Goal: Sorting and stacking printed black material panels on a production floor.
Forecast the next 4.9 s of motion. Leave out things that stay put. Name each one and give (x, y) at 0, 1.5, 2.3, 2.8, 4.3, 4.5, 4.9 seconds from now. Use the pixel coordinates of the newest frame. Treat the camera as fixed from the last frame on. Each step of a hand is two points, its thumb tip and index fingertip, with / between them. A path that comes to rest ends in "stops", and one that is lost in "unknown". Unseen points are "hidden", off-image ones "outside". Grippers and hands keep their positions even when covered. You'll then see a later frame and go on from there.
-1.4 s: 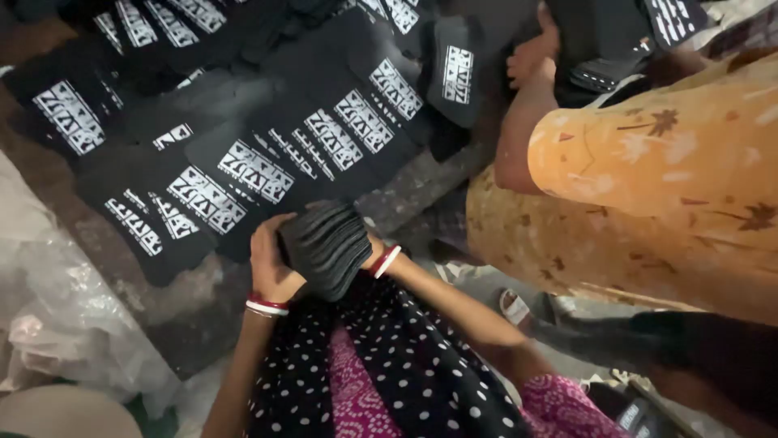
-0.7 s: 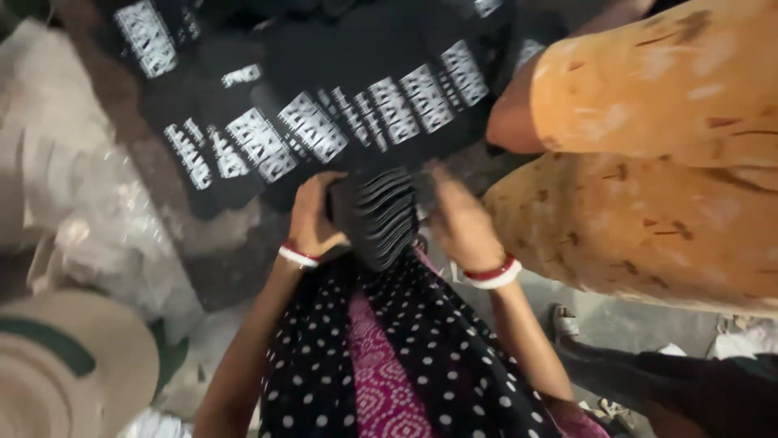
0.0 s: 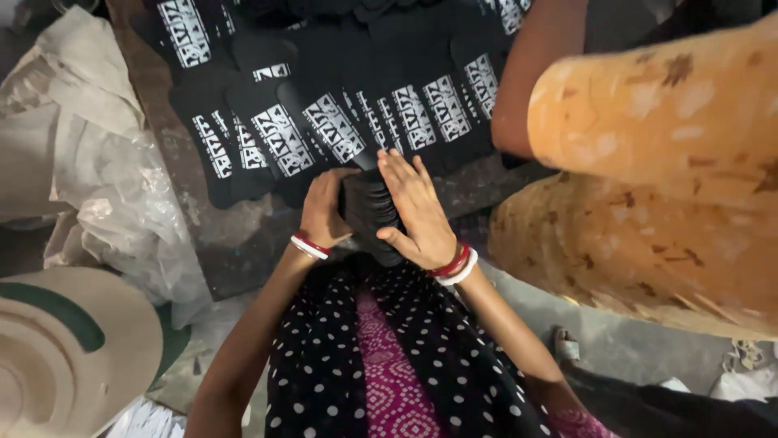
thick stack of black printed panels: (370, 215) (358, 221) (355, 210) (353, 208) (337, 213) (364, 200) (364, 198)
left hand: (363, 211)/(355, 173) (321, 245)/(302, 194) (331, 237)/(303, 193) (332, 233)/(299, 192) (320, 238)/(291, 188) unknown
right hand: (376, 235)/(383, 159) (406, 241)/(401, 185) (389, 232)/(404, 178) (388, 228)/(400, 177) (376, 242)/(392, 173) (385, 232)/(392, 179) (384, 222)/(383, 167)

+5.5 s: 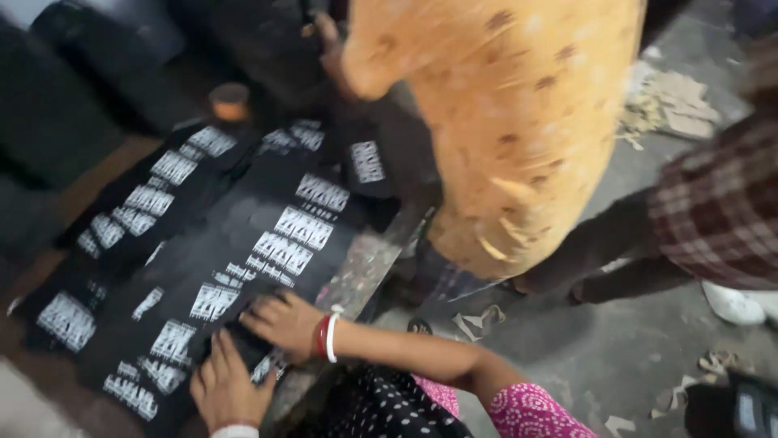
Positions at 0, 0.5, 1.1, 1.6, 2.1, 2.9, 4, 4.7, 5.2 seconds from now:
thick stack of black printed panels: (249, 347) (245, 364) (249, 365) (245, 366) (250, 352) (256, 377) (250, 391) (251, 396) (247, 379)
left hand: (273, 369)/(220, 331) (253, 399)/(185, 361) (257, 400)/(169, 379) (251, 398)/(199, 377) (243, 393)/(184, 382) (256, 424)/(182, 405) (254, 427)/(191, 404) (243, 436)/(194, 419) (257, 410)/(195, 398)
right hand: (285, 361)/(242, 316) (279, 365)/(232, 309) (288, 360)/(235, 312) (283, 360)/(237, 311) (290, 354)/(272, 295) (303, 376)/(277, 307) (289, 395)/(263, 328) (290, 383)/(266, 341) (275, 391)/(271, 326)

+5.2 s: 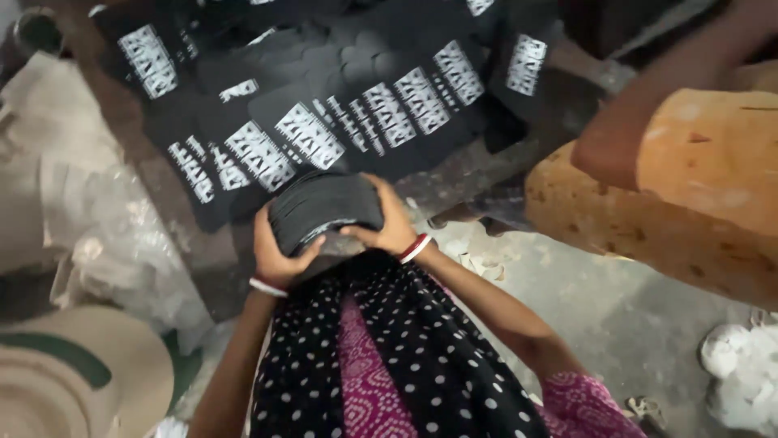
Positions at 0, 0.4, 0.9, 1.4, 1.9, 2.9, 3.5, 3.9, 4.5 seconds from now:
thick stack of black printed panels: (325, 209) (310, 221) (297, 243) (306, 233) (303, 242) (238, 260) (228, 270) (202, 309) (202, 305)
left hand: (322, 240)/(275, 200) (309, 245)/(267, 211) (317, 265)/(266, 214) (308, 249)/(273, 216) (301, 259)/(264, 227) (231, 278)/(216, 264) (221, 277)/(200, 268) (194, 296)/(179, 275) (186, 298)/(184, 282)
right hand: (346, 234)/(366, 174) (354, 229)/(368, 177) (358, 252)/(363, 173) (356, 234)/(368, 182) (364, 236)/(364, 184) (288, 243)/(292, 231) (314, 241)/(308, 215) (329, 181)/(325, 166) (493, 82)/(522, 66)

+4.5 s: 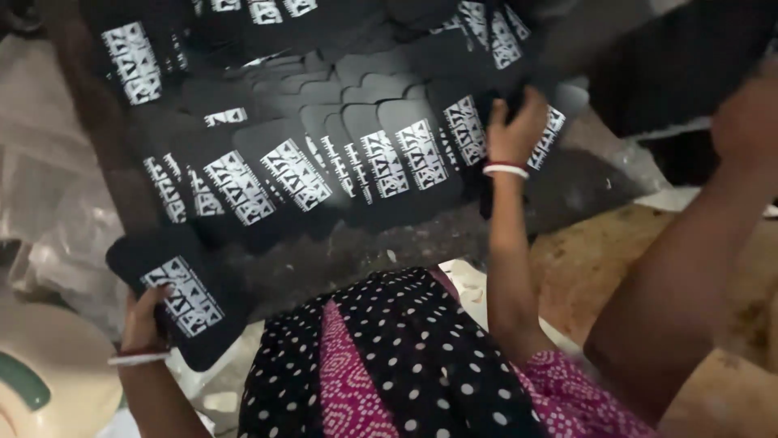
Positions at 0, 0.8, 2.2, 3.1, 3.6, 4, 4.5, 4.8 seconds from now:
thick stack of black printed panels: (182, 296) (208, 281) (184, 294) (184, 294) (184, 294) (184, 294) (184, 294) (198, 293)
smaller stack of black printed panels: (545, 134) (546, 131) (347, 194) (371, 220) (371, 231) (374, 238) (326, 246) (239, 267)
left hand: (165, 286)/(163, 268) (192, 275)/(181, 250) (334, 241)/(290, 198) (352, 248)/(322, 207) (341, 251)/(314, 220) (329, 258)/(311, 227) (256, 268)/(197, 216) (181, 259)/(157, 220)
right hand: (500, 100)/(529, 88) (555, 120)/(555, 123) (366, 196)/(359, 173) (415, 239)/(414, 194) (410, 239)/(412, 198) (413, 237)/(408, 208) (379, 281)/(384, 246) (295, 305)/(284, 279)

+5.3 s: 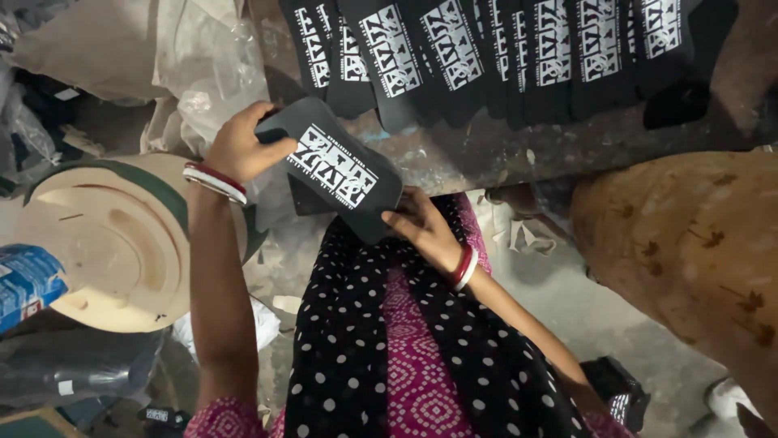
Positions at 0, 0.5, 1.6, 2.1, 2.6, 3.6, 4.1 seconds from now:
thick stack of black printed panels: (316, 197) (328, 201) (341, 221) (382, 223) (383, 225) (404, 182) (416, 178)
smaller stack of black printed panels: (332, 167) (334, 187) (348, 209) (386, 214) (387, 217) (411, 211) (421, 206)
left hand: (291, 141)/(284, 115) (294, 152)/(300, 126) (293, 205)/(286, 183) (332, 220)/(318, 186) (334, 227)/(333, 199) (347, 215)/(331, 165) (378, 219)/(351, 149)
right hand: (389, 215)/(392, 191) (396, 233)/(406, 202) (430, 220)/(418, 206) (466, 210)/(454, 187) (469, 210)/(467, 195) (486, 236)/(497, 142) (465, 233)/(486, 144)

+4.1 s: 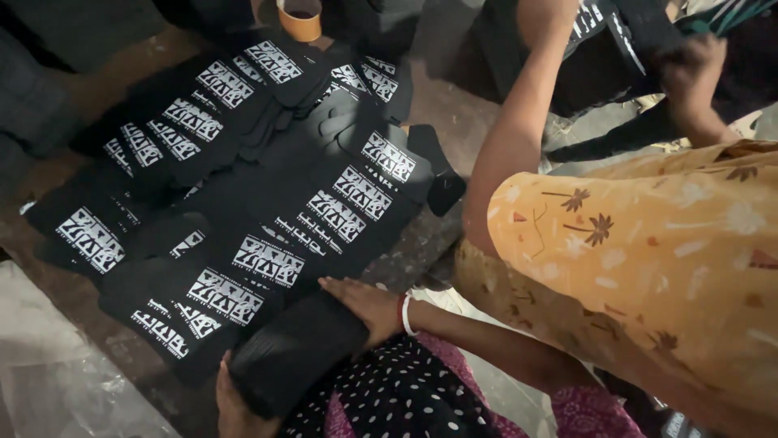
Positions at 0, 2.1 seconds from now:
thick stack of black printed panels: (292, 341) (298, 356)
left hand: (285, 395)/(218, 361) (235, 396)/(222, 381)
right hand: (357, 358)/(323, 283) (367, 342)/(323, 299)

